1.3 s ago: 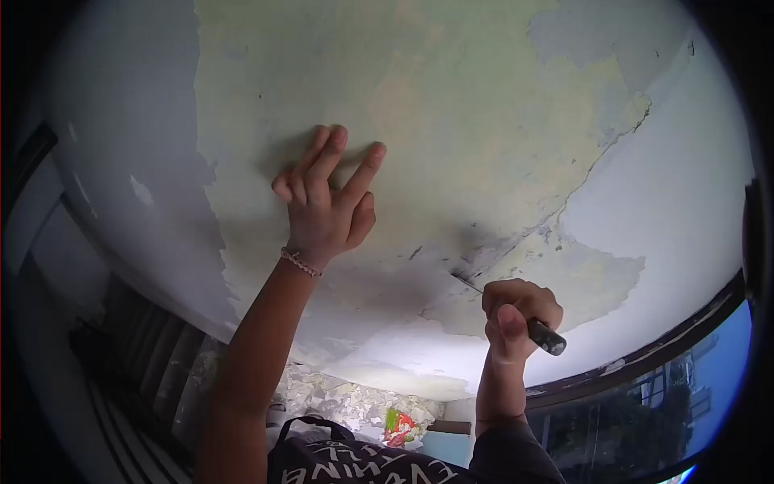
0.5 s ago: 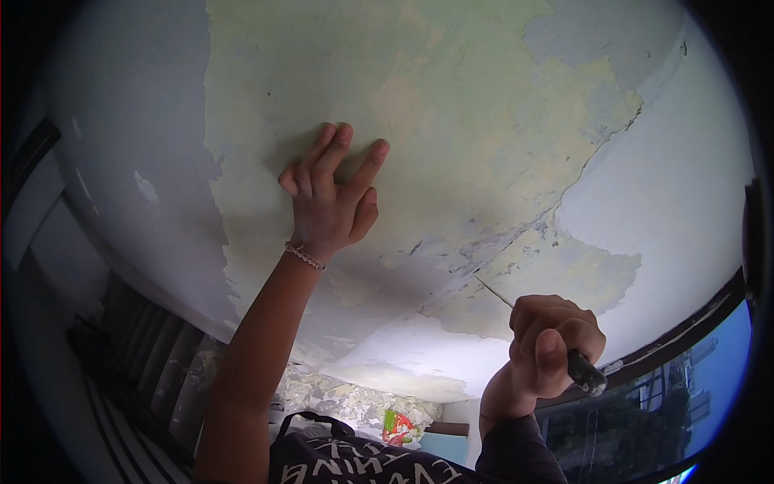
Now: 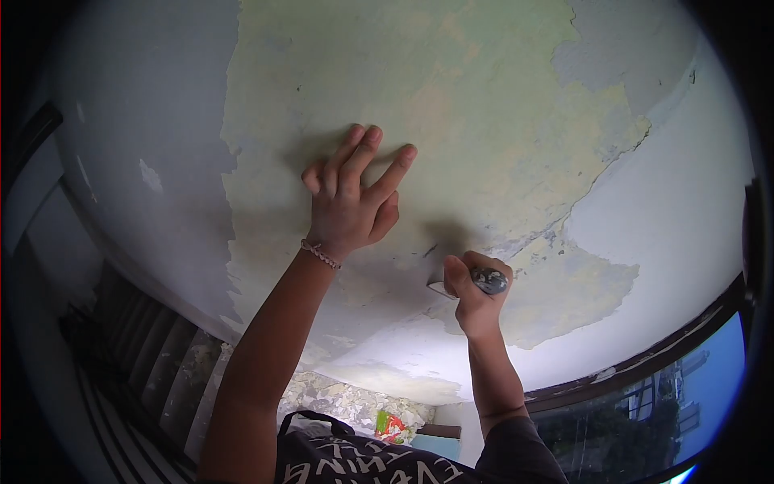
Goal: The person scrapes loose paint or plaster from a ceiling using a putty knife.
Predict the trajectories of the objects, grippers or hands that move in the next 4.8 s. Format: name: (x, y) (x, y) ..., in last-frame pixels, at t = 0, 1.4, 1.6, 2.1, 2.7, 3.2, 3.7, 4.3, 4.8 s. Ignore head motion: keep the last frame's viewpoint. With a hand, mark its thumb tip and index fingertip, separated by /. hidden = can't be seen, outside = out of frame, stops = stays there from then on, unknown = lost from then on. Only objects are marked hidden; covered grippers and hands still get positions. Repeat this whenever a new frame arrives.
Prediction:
putty knife with dark handle: (469, 282) (501, 290) (528, 324) (524, 347) (440, 409) (288, 343) (325, 266) (321, 280) (263, 317)
left hand: (388, 191)/(404, 153) (389, 192)/(404, 153) (388, 189)/(402, 150) (388, 190)/(407, 153) (346, 304)/(358, 286) (287, 202)/(299, 179) (305, 149)/(320, 106) stops
right hand: (445, 259)/(448, 280) (493, 267)/(498, 297) (539, 322)/(539, 346) (541, 354)/(529, 370) (425, 382)/(430, 405) (236, 362)/(229, 355) (280, 266)/(284, 259) (258, 302)/(262, 297) (219, 345)/(228, 340)

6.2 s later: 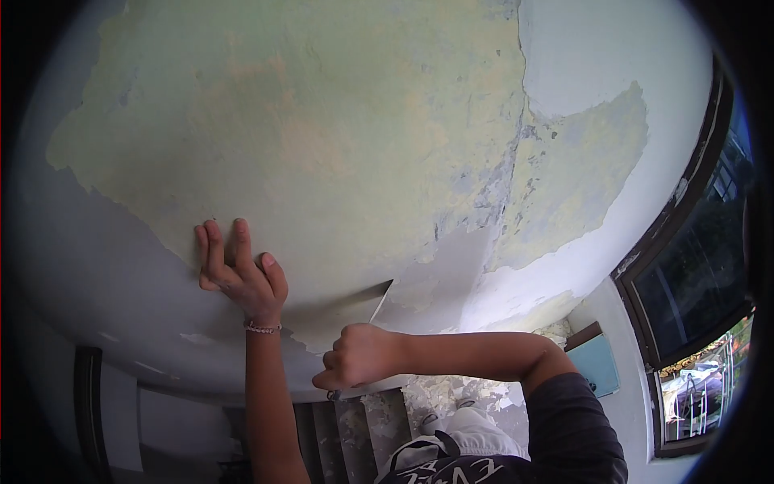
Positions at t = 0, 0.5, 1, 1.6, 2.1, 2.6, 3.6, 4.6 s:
putty knife with dark handle: (362, 340) (356, 359) (358, 355) (354, 352) (356, 353) (367, 333) (357, 356) (352, 333)
right hand: (338, 380)/(338, 375) (328, 389)/(324, 385) (327, 384)/(317, 382) (321, 398)/(310, 393) (329, 398)/(315, 396) (335, 405)/(327, 403) (334, 399)/(327, 396) (327, 364)/(316, 363)

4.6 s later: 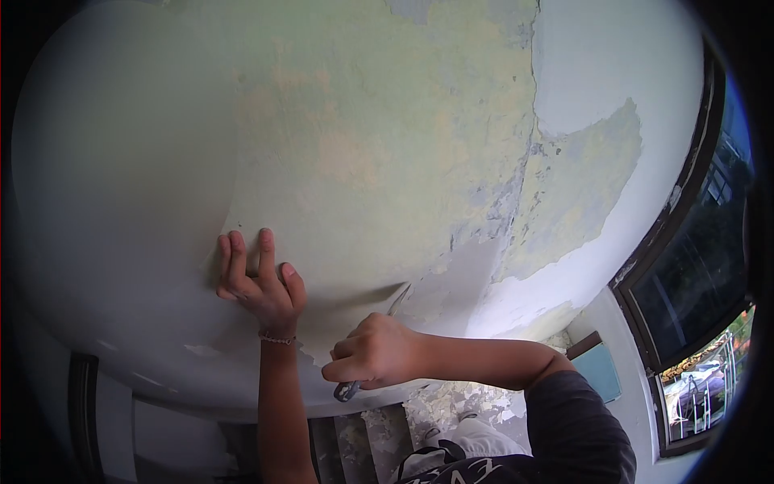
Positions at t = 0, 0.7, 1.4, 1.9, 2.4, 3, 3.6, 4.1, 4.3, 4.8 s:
putty knife with dark handle: (374, 340) (393, 342) (380, 339) (381, 342) (384, 339) (382, 353) (377, 352) (377, 351) (380, 331) (424, 357)
right hand: (349, 371)/(339, 370) (355, 376)/(360, 377) (355, 377)/(344, 373) (359, 384)/(357, 378) (363, 367)/(360, 362) (365, 387)/(353, 385) (352, 386)/(334, 383) (354, 383)/(335, 383) (360, 360)/(345, 357) (380, 371)/(400, 358)

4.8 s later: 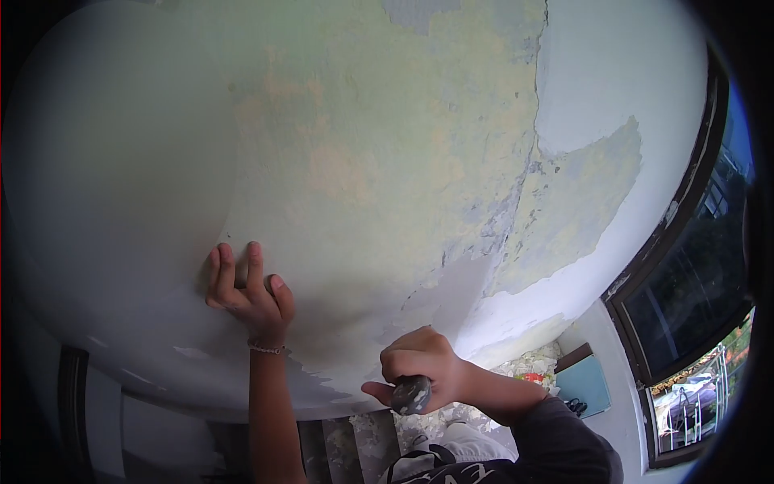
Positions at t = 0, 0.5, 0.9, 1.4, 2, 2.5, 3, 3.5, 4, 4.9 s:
putty knife with dark handle: (411, 375) (504, 394) (576, 351) (503, 282) (513, 270) (528, 288) (558, 281) (592, 372) (598, 379) (564, 375)
left hand: (267, 276)/(250, 244) (274, 276)/(249, 243) (457, 355)/(464, 343) (288, 244)/(289, 220) (295, 250)/(286, 228) (289, 251)/(284, 231) (280, 248)/(278, 230) (544, 378)/(553, 341) (556, 411)/(551, 365) (551, 400)/(533, 345)
right hand: (367, 388)/(387, 375) (512, 347)/(505, 365) (652, 328)/(620, 354) (504, 265)/(527, 298) (558, 275)/(569, 223) (527, 375)/(542, 338) (620, 261)/(605, 207) (601, 303)/(576, 259) (613, 311)/(574, 263) (583, 308)/(539, 265)

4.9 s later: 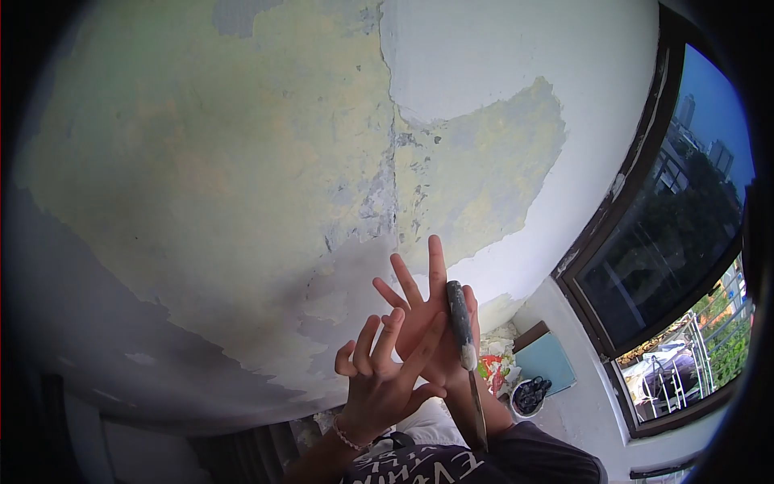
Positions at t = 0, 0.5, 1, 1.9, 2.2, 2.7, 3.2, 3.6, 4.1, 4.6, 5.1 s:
putty knife with dark handle: (469, 361) (475, 347) (373, 342) (394, 266) (382, 278) (419, 263) (389, 282) (445, 263) (427, 239) (412, 259) (391, 303)
left hand: (456, 388)/(432, 328) (433, 379)/(421, 369) (367, 357)/(365, 346) (218, 284)/(190, 256) stops
right hand: (478, 286)/(433, 243) (475, 277)/(442, 242) (422, 318)/(405, 329) (400, 281)/(401, 242) (403, 291)/(375, 261) (409, 266)/(402, 252) (400, 291)/(372, 276) (436, 266)/(458, 253) (427, 252)/(424, 227) (417, 261)/(400, 248) (404, 299)/(356, 298)

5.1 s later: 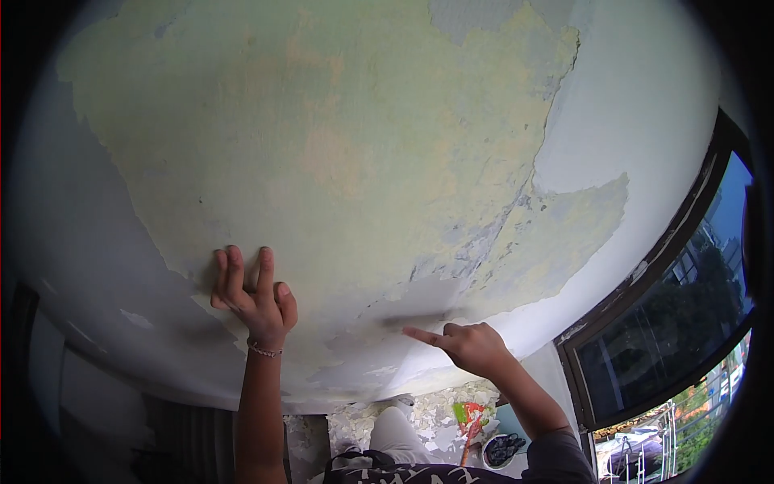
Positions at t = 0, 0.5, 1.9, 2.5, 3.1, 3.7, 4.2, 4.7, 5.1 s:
putty knife with dark handle: (443, 340) (414, 349) (404, 348) (454, 337) (422, 334) (429, 315) (429, 346) (393, 329) (374, 432)
right hand: (452, 339)/(412, 329) (437, 350)/(397, 339) (426, 343)/(388, 340) (446, 332)/(431, 343) (439, 338)/(411, 328) (448, 327)/(408, 312) (421, 342)/(415, 353) (405, 344)/(379, 328) (383, 440)/(369, 419)

